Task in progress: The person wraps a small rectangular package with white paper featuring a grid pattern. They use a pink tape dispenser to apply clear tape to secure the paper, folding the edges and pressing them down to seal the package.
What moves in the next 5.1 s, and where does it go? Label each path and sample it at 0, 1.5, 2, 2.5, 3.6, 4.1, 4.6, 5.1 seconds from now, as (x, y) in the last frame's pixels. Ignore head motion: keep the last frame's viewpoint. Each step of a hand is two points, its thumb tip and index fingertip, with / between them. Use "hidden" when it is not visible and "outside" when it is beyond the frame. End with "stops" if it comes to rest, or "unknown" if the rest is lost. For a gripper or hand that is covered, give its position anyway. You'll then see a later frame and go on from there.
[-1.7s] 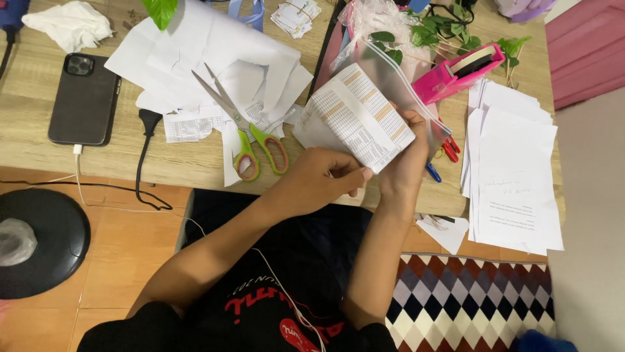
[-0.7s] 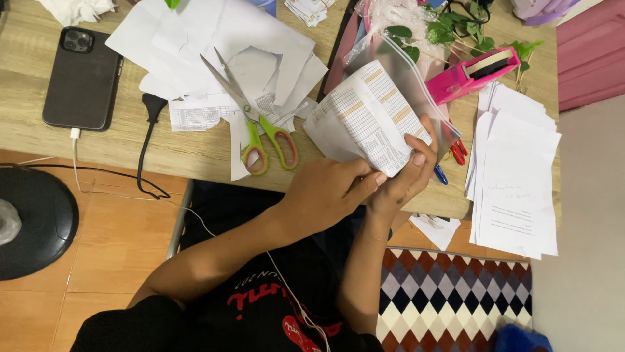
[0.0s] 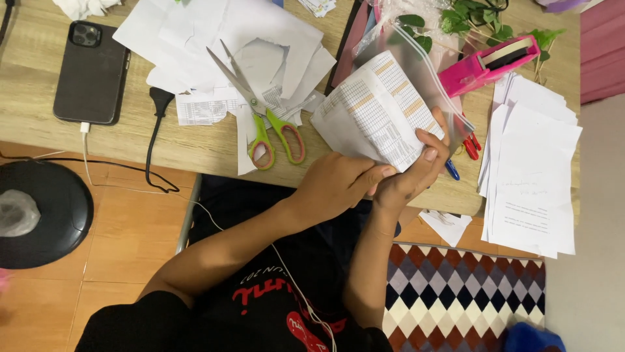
paper-wrapped package: (376, 112) (401, 102) stops
pink tape dispenser: (487, 66) (487, 66) (503, 55) (509, 51) (496, 54) stops
strip of clear tape: hidden hidden hidden hidden (453, 61) (453, 68) (474, 44) (466, 61)
left hand: (389, 166)/(368, 192) (399, 83)/(361, 115) (480, 37)/(460, 50) (497, 54)/(484, 61) (433, 75)/(412, 77) (427, 75)/(407, 75) (447, 47)/(434, 35) (441, 76)/(425, 80)
right hand: (437, 151)/(417, 138) (496, 61)/(505, 65) (472, 65)/(477, 80) (472, 65)/(477, 83) (464, 70)/(473, 79) stops

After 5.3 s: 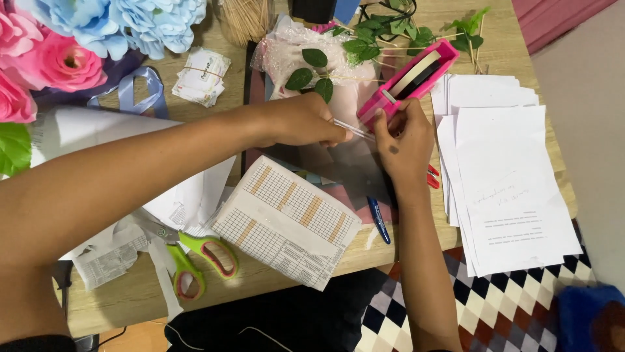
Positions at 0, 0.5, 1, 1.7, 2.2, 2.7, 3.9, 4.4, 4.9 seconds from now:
strip of clear tape: (367, 115) (367, 112) (364, 113) (365, 121) (364, 123) (363, 119) outside (333, 287) (340, 253)
left hand: (343, 141)/(330, 149) (340, 137)/(328, 145) (335, 130)/(324, 147) (341, 147)/(332, 158) (342, 145)/(329, 155) (330, 135)/(314, 142) outside (281, 319)/(260, 306) (299, 242)/(262, 259)
right hand: (380, 112)/(392, 116) (381, 112)/(392, 115) (389, 104)/(402, 100) (384, 105)/(388, 109) (383, 107)/(382, 118) (389, 109)/(393, 118) (398, 347)/outside (385, 261)/(382, 281) (381, 246)/(381, 263)

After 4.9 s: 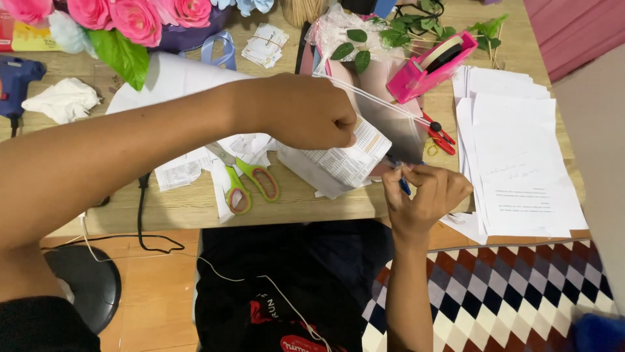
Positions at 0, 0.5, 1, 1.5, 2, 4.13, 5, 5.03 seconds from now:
pink tape dispenser: (432, 66) (432, 66) (432, 66) (432, 66) (432, 66) (432, 66) (442, 60) (441, 60)
strip of clear tape: (375, 156) (373, 145) (372, 145) (368, 146) (365, 147) hidden hidden hidden
left hand: (348, 133)/(317, 147) (355, 123)/(315, 110) (353, 118)/(322, 119) (347, 122)/(321, 119) (344, 128)/(322, 111) (406, 70)/(406, 84) (433, 61)/(419, 82) (428, 64)/(415, 84)
right hand: (406, 164)/(406, 176) (403, 157)/(407, 173) (403, 162)/(404, 174) (395, 161)/(401, 175) (392, 163)/(396, 175) (465, 141)/(467, 137) (420, 78)/(423, 83) (420, 78)/(424, 83)

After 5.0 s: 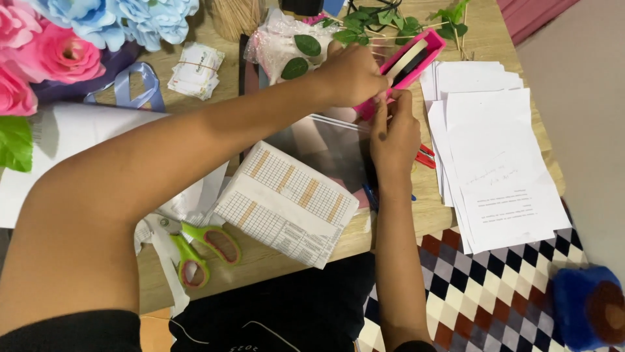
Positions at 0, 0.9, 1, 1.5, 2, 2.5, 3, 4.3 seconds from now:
paper-wrapped package: (286, 203) (286, 203) (286, 203) (295, 221) (313, 285) (306, 301) outside outside
pink tape dispenser: (402, 68) (400, 75) (400, 80) (393, 89) stops
strip of clear tape: hidden (359, 69) (352, 88) hidden hidden hidden outside (314, 319)
left hand: (388, 77)/(376, 102) (329, 51)/(293, 67) (327, 78)/(277, 95) (279, 263)/(268, 184) outside outside/(270, 321) outside (293, 349)/outside
right hand: (381, 97)/(386, 100) (382, 96)/(392, 93) (385, 101)/(399, 84) (307, 282)/(345, 205) (340, 274)/(348, 216) (328, 202)/(325, 178) outside/(249, 339) (346, 293)/(331, 259)

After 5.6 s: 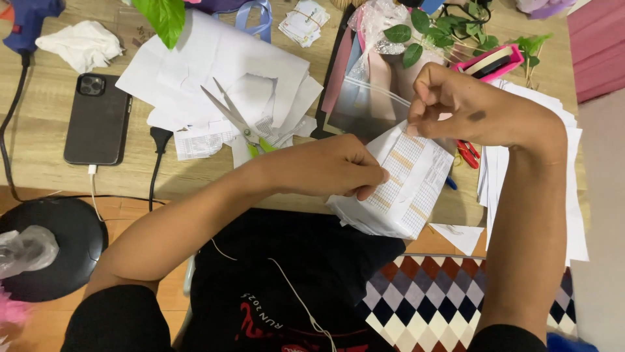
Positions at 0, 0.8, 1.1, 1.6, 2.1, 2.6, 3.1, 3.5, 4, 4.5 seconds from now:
paper-wrapped package: (395, 186) (402, 189) (398, 190) (414, 192) (412, 190) (405, 189) (401, 189) (394, 179) (389, 183) (390, 186)
strip of clear tape: (396, 153) (387, 152) (384, 151) (393, 149) (390, 151) (387, 154) (387, 158) hidden hidden hidden
left hand: (381, 181)/(352, 202) (374, 177)/(348, 194) (363, 179)/(348, 196) (379, 174)/(368, 198) (374, 181)/(364, 202) (366, 184)/(354, 200) (370, 184)/(344, 206) (356, 165)/(370, 174) (395, 127)/(403, 139) (385, 149)/(387, 161)
right hand: (412, 131)/(427, 109) (400, 128)/(393, 106) (391, 126)/(377, 122) (392, 129)/(383, 125) (395, 130)/(386, 126) (393, 130)/(386, 125) (396, 131)/(388, 123) (398, 118)/(400, 130) (406, 115)/(410, 137) (401, 113)/(411, 137)

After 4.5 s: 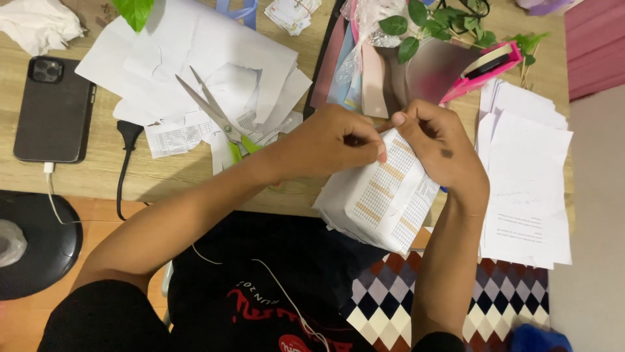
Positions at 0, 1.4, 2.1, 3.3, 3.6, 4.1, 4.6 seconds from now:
paper-wrapped package: (381, 194) (365, 203) (349, 160) stops
clear zip bag: (437, 73) (437, 73) (437, 73) (387, 98) (384, 94) (394, 111) (384, 110)
left hand: (377, 154)/(379, 167) (308, 244)/(302, 189) (335, 196)/(320, 136) (376, 208)/(344, 136) (375, 206)/(343, 136) stops
right hand: (395, 114)/(404, 140) (457, 161)/(435, 189) (391, 200)/(394, 167) (465, 73)/(462, 87) (464, 70)/(458, 67) (450, 84)/(433, 104) (462, 109)/(440, 108)

